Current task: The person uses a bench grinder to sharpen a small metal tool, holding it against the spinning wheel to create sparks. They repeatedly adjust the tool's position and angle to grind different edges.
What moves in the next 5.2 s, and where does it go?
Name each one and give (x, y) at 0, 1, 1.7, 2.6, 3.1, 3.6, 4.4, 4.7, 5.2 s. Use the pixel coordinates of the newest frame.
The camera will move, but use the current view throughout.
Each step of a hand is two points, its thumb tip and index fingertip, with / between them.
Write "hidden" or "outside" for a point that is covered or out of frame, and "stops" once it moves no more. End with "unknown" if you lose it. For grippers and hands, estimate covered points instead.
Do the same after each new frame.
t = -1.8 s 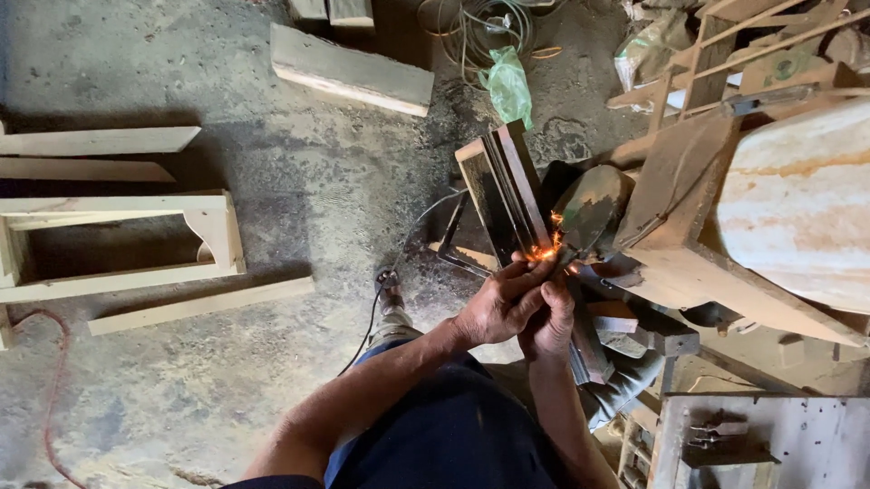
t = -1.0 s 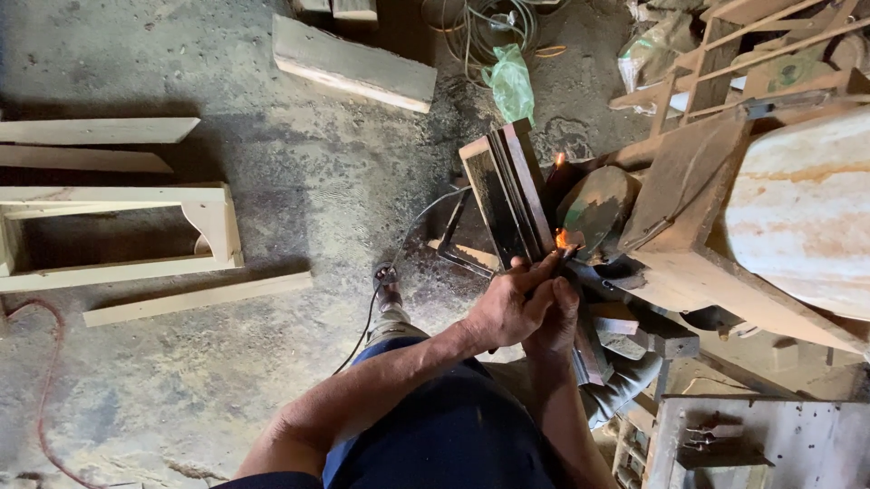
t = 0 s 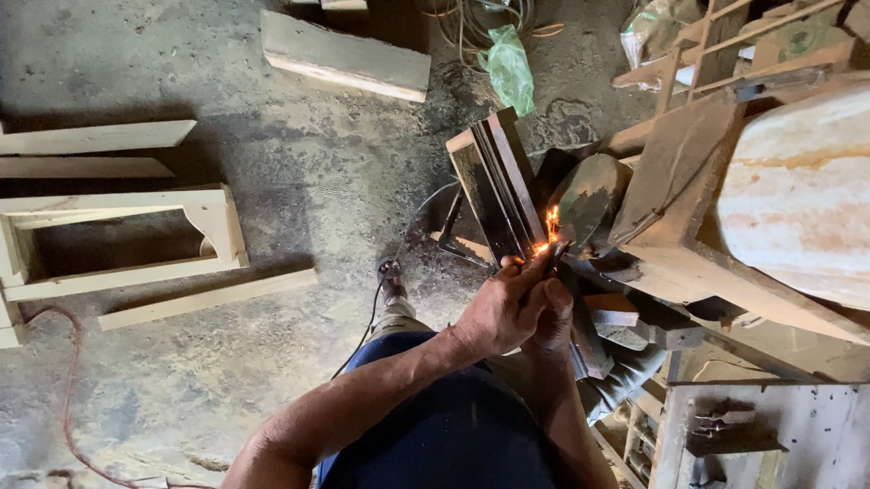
left hand: (543, 286)/(550, 250) (546, 286)/(555, 248) (544, 288)/(553, 251) (547, 283)/(551, 254) (552, 283)/(555, 252) (552, 283)/(558, 254) (548, 288)/(554, 254) (549, 282)/(555, 266) (526, 273)/(541, 266)
right hand: (557, 278)/(534, 258) (553, 275)/(548, 254) (548, 284)/(534, 256) (546, 272)/(523, 256) (539, 273)/(522, 251) (541, 271)/(525, 257) (551, 273)/(527, 302) (554, 275)/(529, 280) (545, 263)/(531, 269)

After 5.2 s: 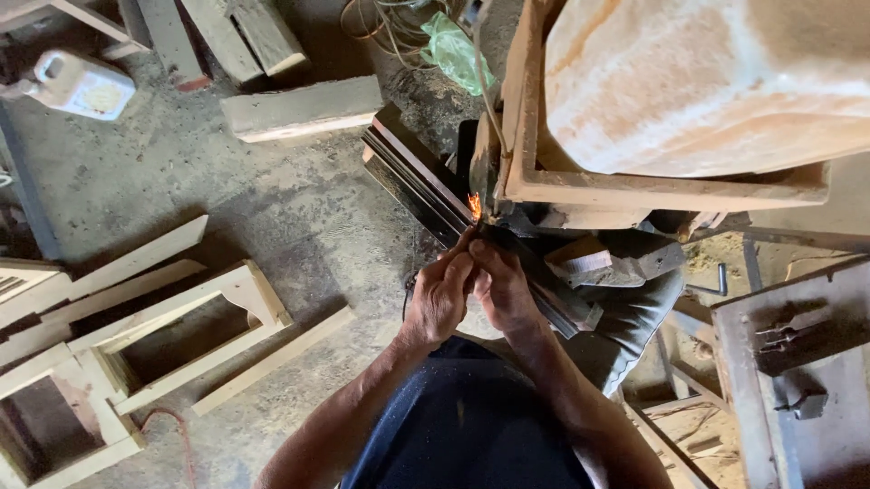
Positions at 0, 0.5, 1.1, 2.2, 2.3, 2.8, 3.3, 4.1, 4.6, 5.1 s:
small metal tool: (477, 232) (475, 230) (474, 239) (478, 244) (477, 241) (482, 243) (481, 246) (482, 239) (484, 238) (491, 244)
left hand: (460, 252)/(481, 239) (467, 250)/(480, 293) (462, 256)/(475, 298) (468, 261)/(475, 292) (469, 259)/(479, 296) (471, 262)/(476, 296) (476, 265)/(480, 305) (476, 274)/(482, 296) (470, 267)/(486, 289) (479, 265)/(481, 305)
right hand: (470, 236)/(459, 247) (463, 242)/(460, 253) (465, 248)/(457, 263) (469, 250)/(470, 273) (468, 247)/(468, 269) (465, 253)/(461, 281) (454, 253)/(450, 263) (466, 255)/(459, 267) (467, 262)/(459, 266) (475, 248)/(479, 279)

